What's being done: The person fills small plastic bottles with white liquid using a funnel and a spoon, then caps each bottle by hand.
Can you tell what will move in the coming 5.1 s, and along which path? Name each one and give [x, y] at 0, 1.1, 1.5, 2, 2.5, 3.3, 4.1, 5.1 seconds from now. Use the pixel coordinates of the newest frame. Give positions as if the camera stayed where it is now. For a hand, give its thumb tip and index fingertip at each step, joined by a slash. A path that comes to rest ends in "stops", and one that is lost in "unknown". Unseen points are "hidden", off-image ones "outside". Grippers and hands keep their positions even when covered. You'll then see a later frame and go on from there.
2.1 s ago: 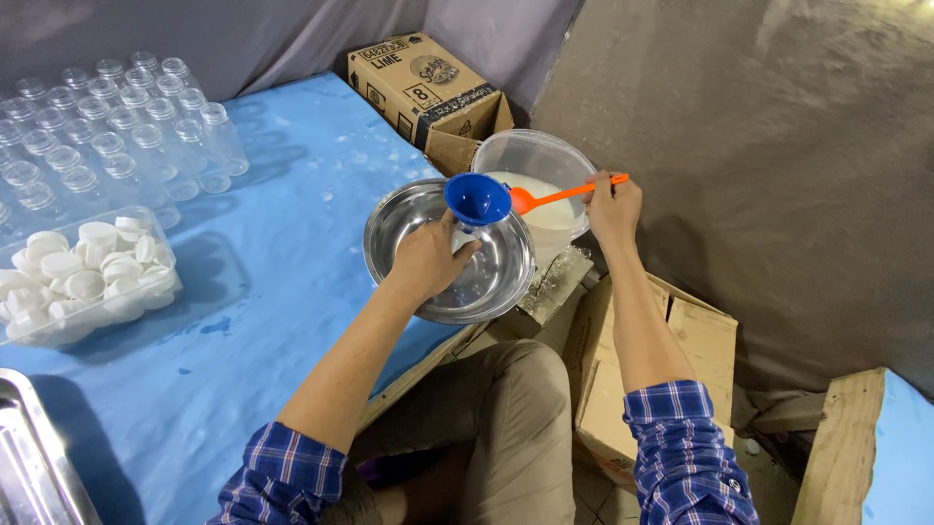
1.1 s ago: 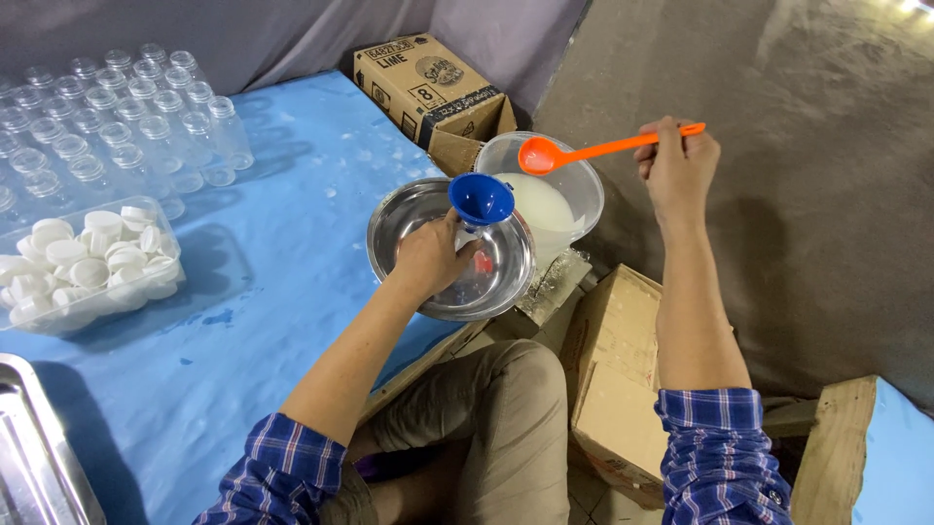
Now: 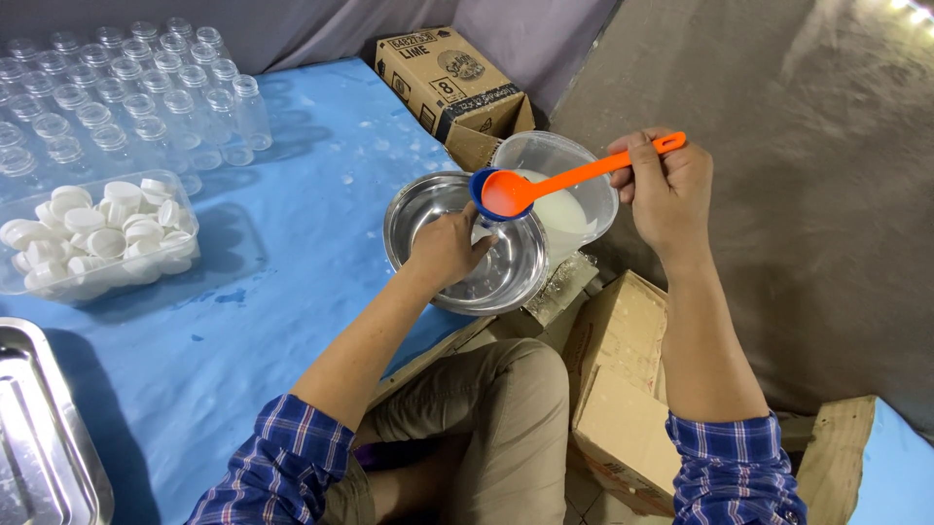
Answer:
orange plastic spoon: [575, 176] [561, 175] [566, 172] [551, 185] [541, 177] [575, 178] [557, 187] [558, 193]
right hand: [636, 135]/[613, 152] [618, 140]/[596, 160] [614, 146]/[597, 156] [591, 162]/[578, 171] [572, 195]/[560, 192] [624, 211]/[611, 200] [558, 185]/[557, 187] [565, 184]/[571, 200]

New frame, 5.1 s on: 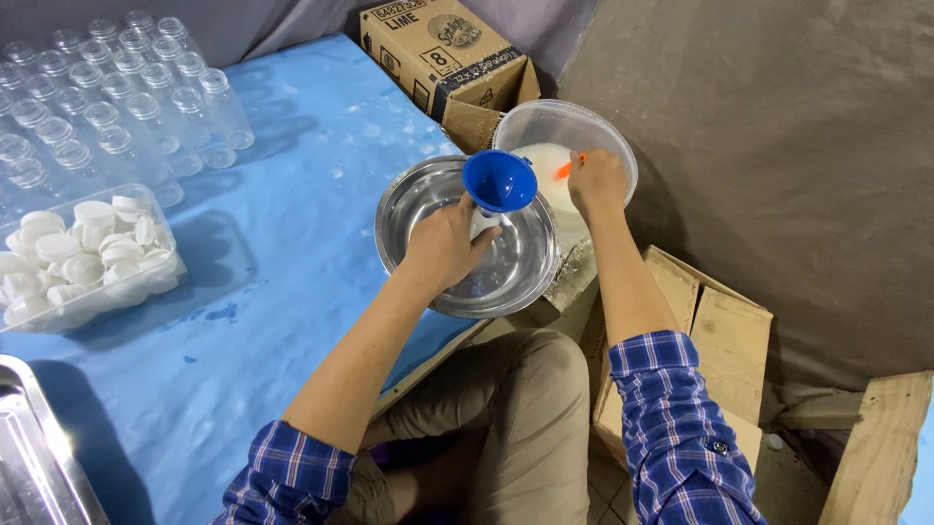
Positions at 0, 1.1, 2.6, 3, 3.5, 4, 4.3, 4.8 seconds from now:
orange plastic spoon: [568, 168] [554, 166] [576, 154] [576, 155] [581, 175] [624, 164] [654, 132] [628, 115]
right hand: [575, 158]/[583, 174] [569, 154]/[565, 177] [631, 138]/[607, 154] [634, 138]/[608, 154] [628, 148]/[603, 168] [697, 136]/[666, 151] [746, 105]/[707, 120] [739, 79]/[692, 95]

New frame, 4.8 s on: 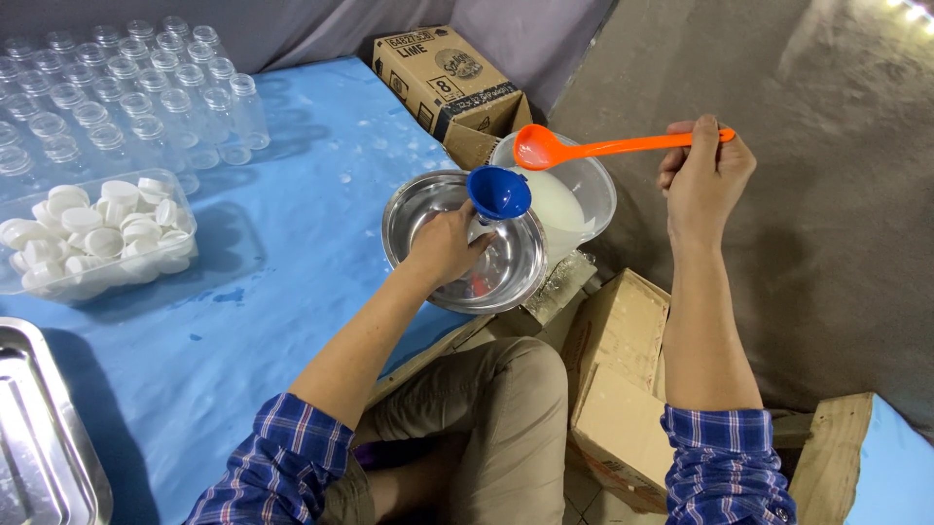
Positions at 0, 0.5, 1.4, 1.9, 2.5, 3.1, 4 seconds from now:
orange plastic spoon: [613, 146] [582, 155] [588, 171] [563, 156] [580, 170] [549, 177] [542, 201]
right hand: [702, 123]/[665, 133] [671, 122]/[634, 139] [674, 134]/[639, 152] [646, 124]/[613, 139] [658, 142]/[627, 158] [616, 166]/[594, 171] [590, 243]/[578, 230]

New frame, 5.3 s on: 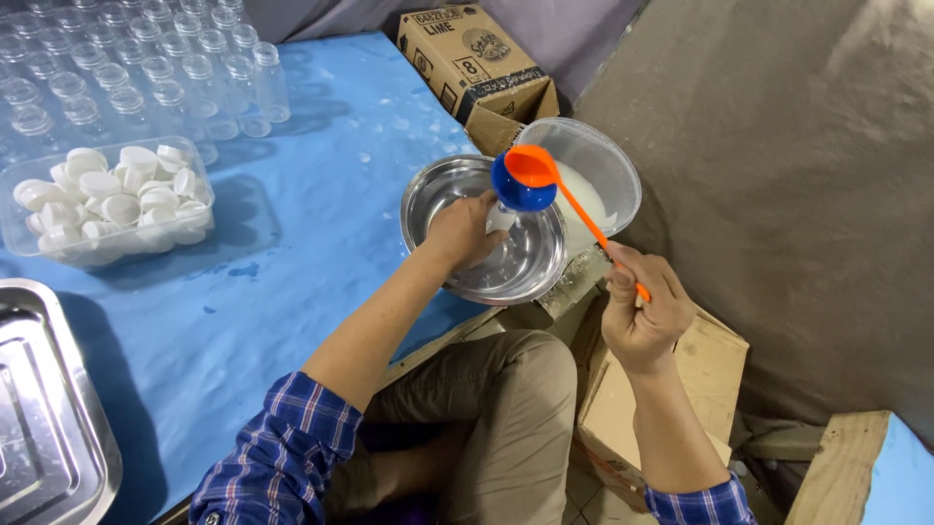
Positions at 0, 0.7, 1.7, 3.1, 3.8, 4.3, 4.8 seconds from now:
orange plastic spoon: [575, 206] [574, 222] [499, 252] stops
blue plastic funnel: [522, 185] [496, 159] [505, 194] [517, 214] [507, 220] stops
small clear plastic bottle: [499, 220] [485, 207] [481, 233] [476, 210] [307, 227] [187, 267] [188, 265]
left hand: [502, 239]/[494, 198] [497, 225]/[480, 192] [491, 253]/[478, 219] [494, 231]/[473, 190] [331, 238]/[296, 207] [211, 270]/[167, 252] [215, 271]/[173, 251]
right hand: [618, 269]/[609, 250] [638, 250]/[619, 243] [523, 227]/[520, 209] [535, 223]/[536, 216] [407, 288]/[401, 286] [210, 212]/[205, 200] [155, 205]/[147, 185]

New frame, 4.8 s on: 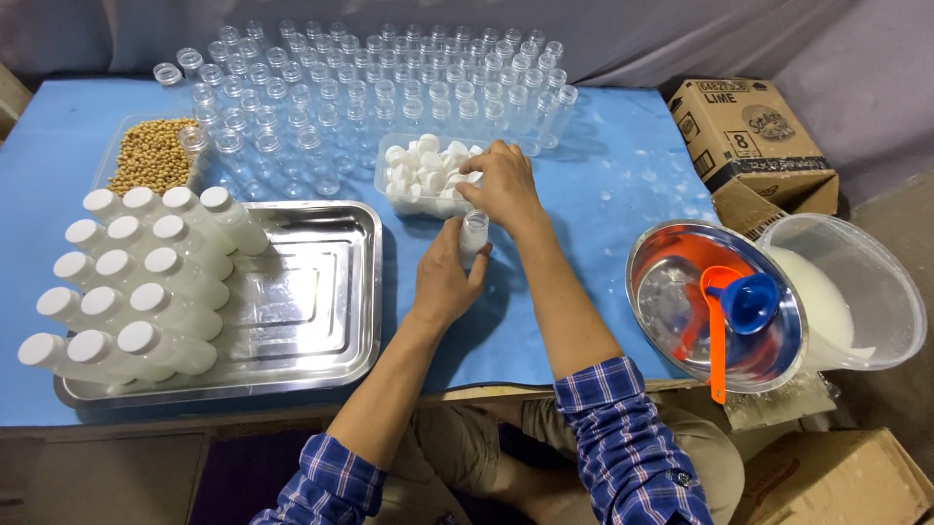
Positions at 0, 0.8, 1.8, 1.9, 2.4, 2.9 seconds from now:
white bottle cap: hidden [488, 192] [482, 209] [484, 207] [488, 213] [481, 215]
right hand: [461, 187]/[463, 172] [488, 183]/[490, 188] [485, 224]/[485, 207] [485, 224]/[483, 202] [471, 226]/[486, 205] [474, 226]/[477, 205]

